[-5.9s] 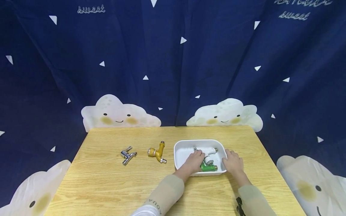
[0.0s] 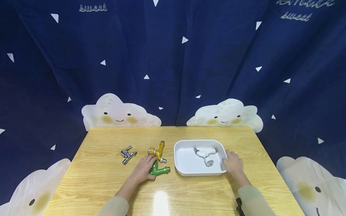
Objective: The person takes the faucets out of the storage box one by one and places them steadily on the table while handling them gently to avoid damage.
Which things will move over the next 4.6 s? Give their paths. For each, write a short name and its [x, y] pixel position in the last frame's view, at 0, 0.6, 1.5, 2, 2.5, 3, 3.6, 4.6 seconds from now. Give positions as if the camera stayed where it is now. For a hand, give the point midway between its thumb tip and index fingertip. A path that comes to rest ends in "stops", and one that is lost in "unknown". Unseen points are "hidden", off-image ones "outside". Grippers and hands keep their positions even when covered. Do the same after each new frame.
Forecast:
left hand: [158, 167] [159, 166] [160, 165] [171, 156] [187, 153] [198, 153] [205, 154] [211, 158]

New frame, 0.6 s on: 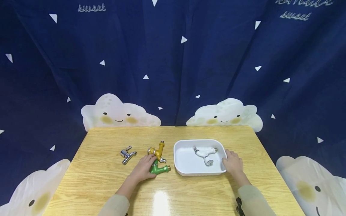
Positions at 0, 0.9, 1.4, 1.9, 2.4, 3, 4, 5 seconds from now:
left hand: [158, 166] [160, 165] [171, 156] [186, 153] [198, 153] [205, 154] [211, 158] [211, 159]

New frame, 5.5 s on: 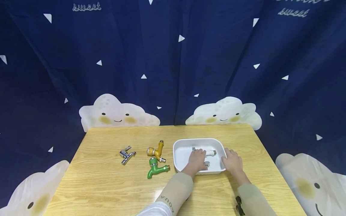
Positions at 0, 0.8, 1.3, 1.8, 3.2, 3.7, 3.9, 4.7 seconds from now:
white faucet: [207, 154] [205, 155] [204, 156] [202, 155] [197, 151] [193, 151] [190, 150] [175, 149]
left hand: [208, 161] [205, 162] [205, 162] [203, 162] [198, 160] [194, 158] [190, 158] [176, 155]

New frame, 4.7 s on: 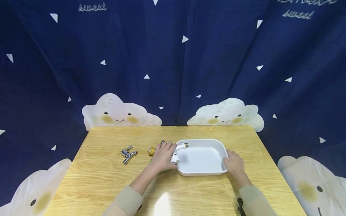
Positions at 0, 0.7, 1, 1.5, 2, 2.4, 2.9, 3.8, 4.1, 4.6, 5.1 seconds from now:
white faucet: [177, 149] [165, 152] [160, 153] [152, 156] [145, 158] [139, 159] [133, 163] [130, 166] [131, 166] [130, 166] hidden
left hand: [178, 155] [167, 157] [162, 158] [155, 160] [148, 162] [142, 164] [137, 167] [134, 171] stops

